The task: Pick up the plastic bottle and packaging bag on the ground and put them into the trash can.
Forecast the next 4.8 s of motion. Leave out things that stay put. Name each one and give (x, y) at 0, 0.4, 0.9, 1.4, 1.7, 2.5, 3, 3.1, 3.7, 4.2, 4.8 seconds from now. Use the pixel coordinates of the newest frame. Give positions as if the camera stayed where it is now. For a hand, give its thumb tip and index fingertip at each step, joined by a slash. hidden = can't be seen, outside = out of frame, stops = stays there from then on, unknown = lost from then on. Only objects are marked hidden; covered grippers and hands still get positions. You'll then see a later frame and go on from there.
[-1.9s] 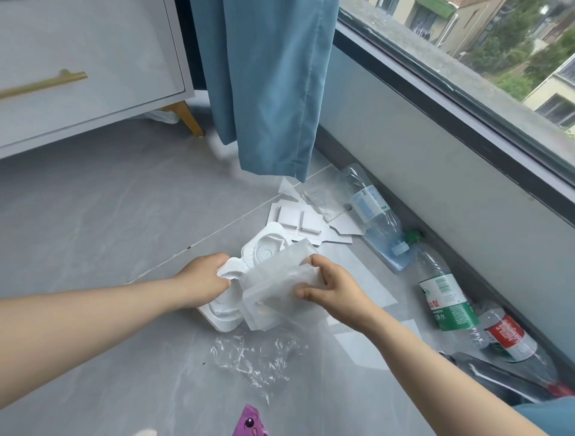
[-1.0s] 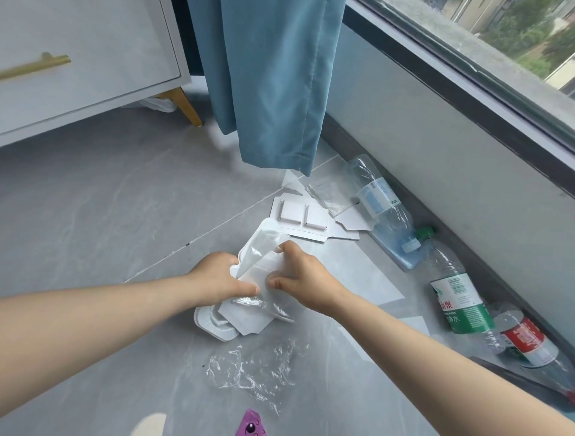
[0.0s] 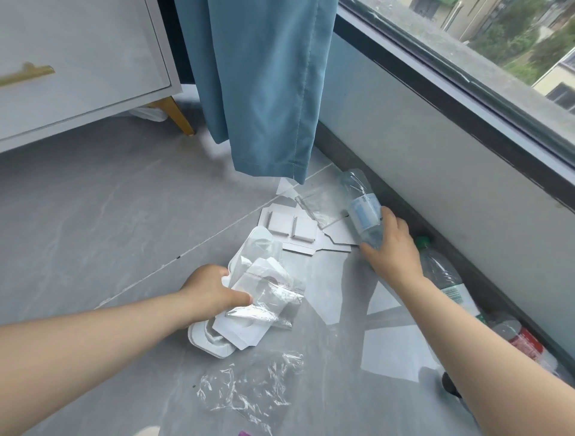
white packaging tray with card and clear film: (252, 294) (255, 267) (305, 94) hidden hidden hidden hidden hidden hidden hidden hidden
clear bottle with pale blue label: (365, 212) (364, 204) (472, 49) hidden hidden hidden hidden hidden hidden hidden hidden
left hand: (258, 302)/(240, 293) (258, 274)/(244, 271) (294, 112)/(248, 86) unknown
right hand: (364, 247)/(382, 210) (356, 239)/(380, 206) (466, 102)/(484, 93) unknown

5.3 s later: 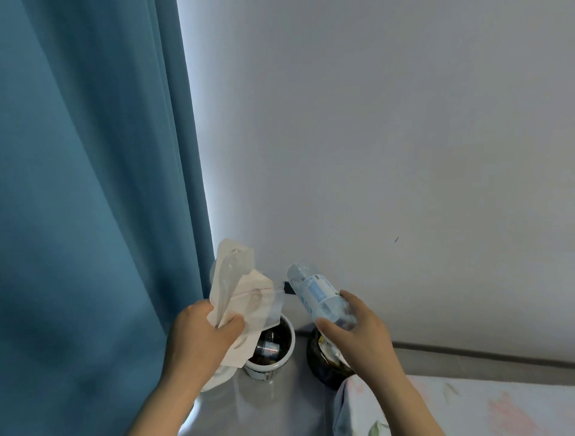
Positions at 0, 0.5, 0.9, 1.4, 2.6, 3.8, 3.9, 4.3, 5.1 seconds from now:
white packaging tray with card and clear film: (243, 306) (262, 243) (256, 250) (243, 285) (232, 312) (297, 315) (305, 318) (325, 322) (351, 316)
clear bottle with pale blue label: (321, 297) (305, 251) (293, 260) (279, 298) (256, 328) stops
left hand: (237, 311)/(210, 329) (257, 254)/(248, 257) (249, 263)/(243, 265) (238, 300)/(232, 302) (229, 325)/(222, 327) (289, 326)/(285, 324) (295, 328)/(292, 326) (316, 329)/(314, 326) (319, 326)/(318, 322)
right hand: (319, 320)/(332, 293) (308, 256)/(312, 247) (297, 264)/(301, 260) (284, 301)/(287, 298) (260, 331)/(260, 325) (306, 329)/(316, 307) (310, 329)/(317, 303) (324, 330)/(328, 324) (360, 331)/(366, 334)

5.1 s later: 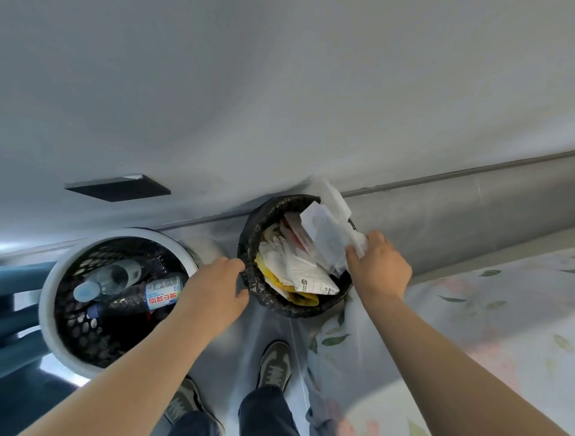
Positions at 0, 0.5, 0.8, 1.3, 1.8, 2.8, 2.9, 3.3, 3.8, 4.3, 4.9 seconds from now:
white packaging tray with card and clear film: (332, 227) (308, 242) (305, 243) (305, 243) (305, 243) hidden hidden hidden hidden hidden hidden
left hand: (249, 280)/(246, 257) (246, 280)/(244, 260) (243, 282)/(241, 265) (238, 293)/(238, 271) outside/(15, 432) unknown
right hand: (354, 243)/(369, 246) (329, 261)/(333, 234) (304, 278)/(312, 250) (316, 287)/(325, 268) (223, 423)/(243, 335) unknown

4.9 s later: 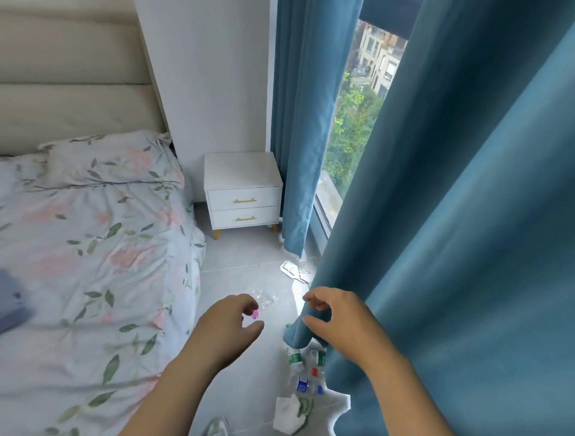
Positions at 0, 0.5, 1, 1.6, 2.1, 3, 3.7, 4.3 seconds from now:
small purple snack packet: (255, 315) (255, 315) (255, 315) (255, 315) (255, 315) (255, 315) (258, 309) (258, 302)
left hand: (262, 317)/(261, 305) (225, 250)/(224, 243) (228, 214)/(228, 210) (251, 230)/(251, 228) (248, 273)/(248, 271) (262, 306)/(270, 291) (260, 307)/(262, 301) (259, 298)/(260, 296)
right hand: (307, 315)/(302, 297) (264, 251)/(263, 242) (266, 225)/(265, 220) (279, 234)/(280, 232) (273, 270)/(273, 268) (281, 304)/(280, 300) (287, 305)/(286, 302) (293, 302)/(293, 299)

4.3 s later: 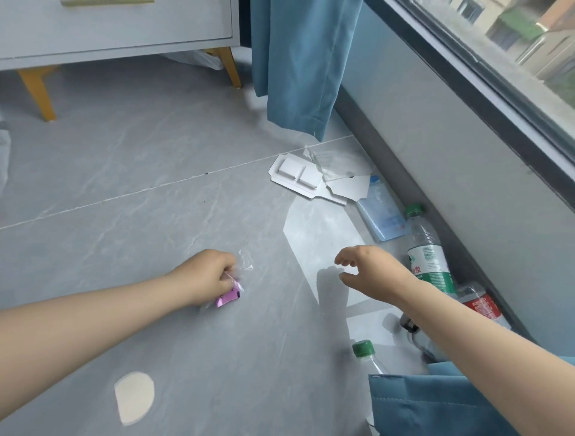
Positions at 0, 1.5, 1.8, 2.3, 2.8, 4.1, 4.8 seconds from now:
crumpled clear plastic wrapper: (235, 272) (312, 178) (307, 194) (291, 220) (286, 225) (289, 226) (318, 236)
small purple snack packet: (227, 296) (300, 194) (295, 212) (282, 242) (277, 246) (277, 249) (300, 250)
white cardboard insert: (298, 176) (309, 173) (302, 187) (282, 221) (276, 225) (281, 219) (310, 220)
blue translucent packaging bag: (381, 210) (381, 210) (370, 203) (359, 238) (355, 207) (338, 208) (386, 225)
notched white card with clear sleeve: (346, 178) (346, 178) (346, 178) (346, 178) (346, 178) (321, 222) (352, 221)
left hand: (228, 279)/(228, 279) (310, 188)/(299, 161) (305, 208)/(288, 175) (293, 236)/(270, 203) (288, 241)/(268, 208) (290, 241)/(271, 209) (315, 238)/(309, 206)
right hand: (341, 270)/(336, 259) (368, 207)/(376, 202) (362, 217)/(383, 196) (362, 240)/(376, 227) (367, 205)/(380, 204) (333, 211)/(349, 183) (382, 221)/(395, 212)

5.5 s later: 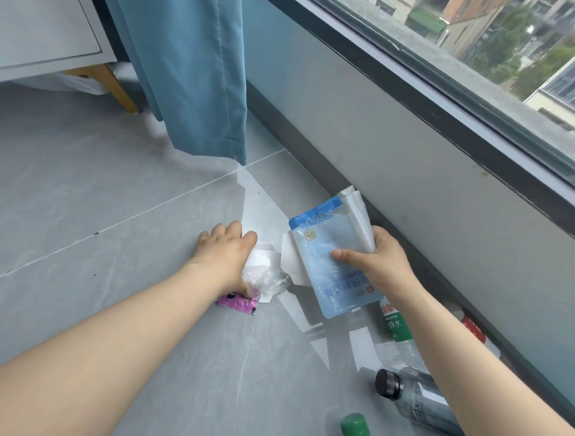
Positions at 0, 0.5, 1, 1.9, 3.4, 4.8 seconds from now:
crumpled clear plastic wrapper: (267, 281) (261, 292) (240, 306) outside (211, 396) hidden
small purple snack packet: (238, 302) (240, 324) (232, 372) (225, 431) hidden hidden
white cardboard insert: (260, 263) (249, 280) (215, 322) outside (189, 419) hidden
blue translucent packaging bag: (334, 256) (338, 254) (342, 269) (327, 340) (334, 324) hidden
notched white card with clear sleeve: (295, 258) (299, 263) (281, 317) outside hidden hidden
left hand: (257, 294)/(249, 244) (258, 310)/(228, 269) (232, 313)/(208, 308) outside (208, 407)/(182, 401) unknown
right hand: (333, 253)/(350, 238) (349, 248)/(356, 240) (360, 268)/(366, 259) (346, 339)/(353, 324) (357, 324)/(366, 318) unknown

